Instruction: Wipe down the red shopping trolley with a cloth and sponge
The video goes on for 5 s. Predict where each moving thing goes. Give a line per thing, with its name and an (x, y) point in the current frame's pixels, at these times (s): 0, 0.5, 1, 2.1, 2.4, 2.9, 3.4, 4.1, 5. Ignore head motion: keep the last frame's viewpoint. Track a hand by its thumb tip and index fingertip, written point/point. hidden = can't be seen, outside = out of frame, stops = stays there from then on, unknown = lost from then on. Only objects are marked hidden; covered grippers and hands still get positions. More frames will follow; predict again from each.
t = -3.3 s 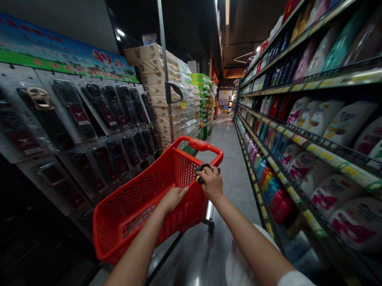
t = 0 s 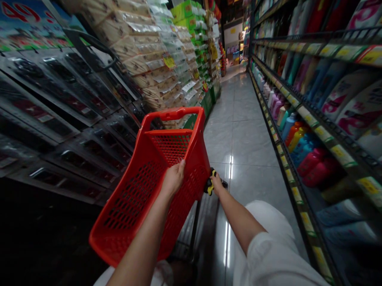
red shopping trolley: (156, 184) (159, 182) (154, 184) (150, 194) (151, 192) (154, 183) stops
grey and yellow cleaning cloth: (211, 180) (202, 198) hidden (187, 166) (179, 193) (173, 193) (190, 157) (201, 147) (204, 157)
left hand: (185, 161)/(187, 175) (185, 158)/(186, 173) (184, 159)/(184, 173) (169, 188)/(186, 187) (164, 185)/(181, 188) (154, 183)/(179, 188) (157, 182)/(181, 188) (177, 172)/(188, 169) (176, 171)/(189, 166)
right hand: (209, 175)/(209, 170) (202, 184)/(203, 178) unknown

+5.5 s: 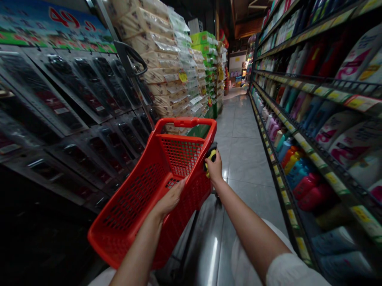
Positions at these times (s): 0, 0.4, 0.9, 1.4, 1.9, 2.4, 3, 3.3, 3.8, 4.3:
grey and yellow cleaning cloth: (211, 157) (210, 154) (200, 173) (202, 175) (208, 169) (205, 173) (197, 180) (205, 171) (197, 179) (203, 178)
left hand: (186, 180)/(194, 176) (186, 180)/(195, 175) (185, 177)/(195, 174) (182, 175)/(192, 174) (185, 178)/(195, 175) (184, 175)/(195, 175) (183, 174)/(193, 173) (183, 175)/(193, 174) (184, 173)/(193, 169) (187, 171)/(194, 169)
right hand: (208, 160)/(212, 148) (214, 163)/(208, 149) (207, 176)/(196, 168) (203, 181)/(198, 168) (207, 167)/(207, 159) (203, 178)/(200, 170) (197, 184)/(195, 176) (204, 163)/(205, 160) (195, 184)/(200, 172) (201, 179)/(207, 171)

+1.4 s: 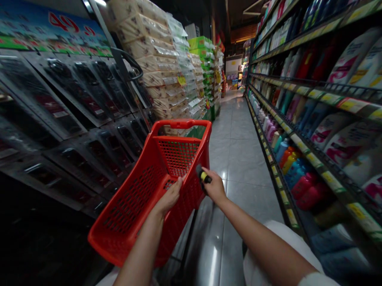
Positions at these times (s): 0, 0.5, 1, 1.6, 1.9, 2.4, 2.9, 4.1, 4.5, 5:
red shopping trolley: (158, 189) (161, 189) (162, 187) (160, 187) (160, 187) (160, 186) (163, 184) (163, 180) stops
grey and yellow cleaning cloth: (203, 176) (208, 171) (205, 175) (198, 182) (206, 173) (198, 181) (203, 180) (196, 181) stops
left hand: (184, 177)/(194, 175) (187, 179)/(196, 177) (186, 177)/(196, 176) (184, 176)/(194, 175) (185, 176)/(194, 176) (186, 175)/(194, 171) (188, 173)/(195, 171) (185, 170)/(191, 168) (185, 170)/(191, 168) unknown
right hand: (204, 182)/(199, 170) (208, 168)/(207, 160) (203, 179)/(200, 172) (198, 186)/(196, 178) (204, 165)/(205, 161) (196, 186)/(201, 174) (202, 181)/(207, 173) (191, 189)/(196, 173) (192, 193)/(198, 177) (194, 187)/(199, 172)

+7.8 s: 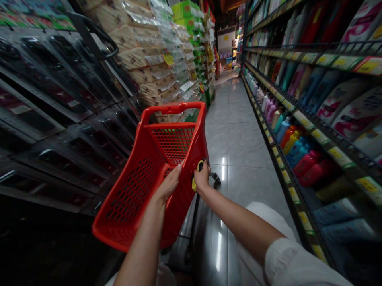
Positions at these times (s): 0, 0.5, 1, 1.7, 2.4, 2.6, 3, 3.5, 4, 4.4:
red shopping trolley: (158, 175) (158, 173) (157, 172) (156, 175) (156, 174) (156, 173) (155, 172) (154, 173) (153, 170) (161, 164)
grey and yellow cleaning cloth: (198, 172) (186, 175) (186, 182) (180, 175) (182, 172) (194, 157) (184, 178) (180, 188) (191, 167) hidden
left hand: (182, 164)/(190, 161) (179, 159)/(187, 157) (177, 157)/(185, 157) (168, 190)/(178, 188) (162, 188)/(177, 185) unknown
right hand: (194, 174)/(201, 161) (185, 183)/(185, 161) (183, 190)/(182, 170) (189, 182)/(175, 169) (190, 175)/(179, 163) (193, 160)/(193, 149) (186, 180)/(181, 173) (184, 190)/(174, 186) (189, 171)/(192, 157) unknown

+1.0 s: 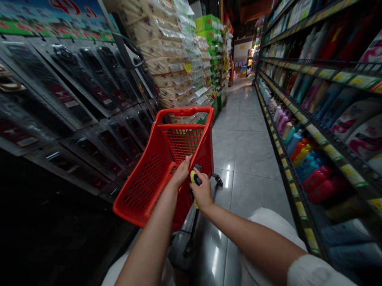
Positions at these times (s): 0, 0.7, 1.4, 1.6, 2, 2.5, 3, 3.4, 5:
red shopping trolley: (171, 167) (170, 168) (170, 168) (170, 167) (169, 167) (168, 167) (168, 164) (175, 160) (181, 156)
grey and yellow cleaning cloth: (195, 179) (190, 172) (192, 170) (204, 157) (193, 176) (189, 184) (200, 167) hidden (203, 173)
left hand: (190, 155)/(196, 156) (179, 183)/(188, 184) (174, 181)/(186, 181) unknown
right hand: (192, 186)/(192, 168) (198, 179)/(186, 166) (199, 173)/(190, 161) (203, 160)/(203, 149) (195, 178)/(190, 171) (192, 186)/(184, 182) (198, 170)/(202, 158) unknown

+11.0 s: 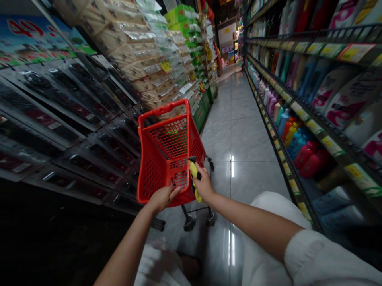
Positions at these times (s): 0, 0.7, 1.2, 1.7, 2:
red shopping trolley: (169, 155) (172, 157) (174, 156) (171, 161) (166, 165)
grey and yellow cleaning cloth: (195, 176) (211, 183) (215, 169) (209, 166) (205, 174)
left hand: (180, 188)/(175, 199) (194, 183)/(187, 197) (205, 175)/(198, 189) (190, 189)/(183, 198) (183, 190)/(177, 197)
right hand: (195, 180)/(195, 164) (208, 184)/(207, 169) (214, 170)/(212, 155) (219, 173)/(203, 163) (215, 181)/(200, 169)

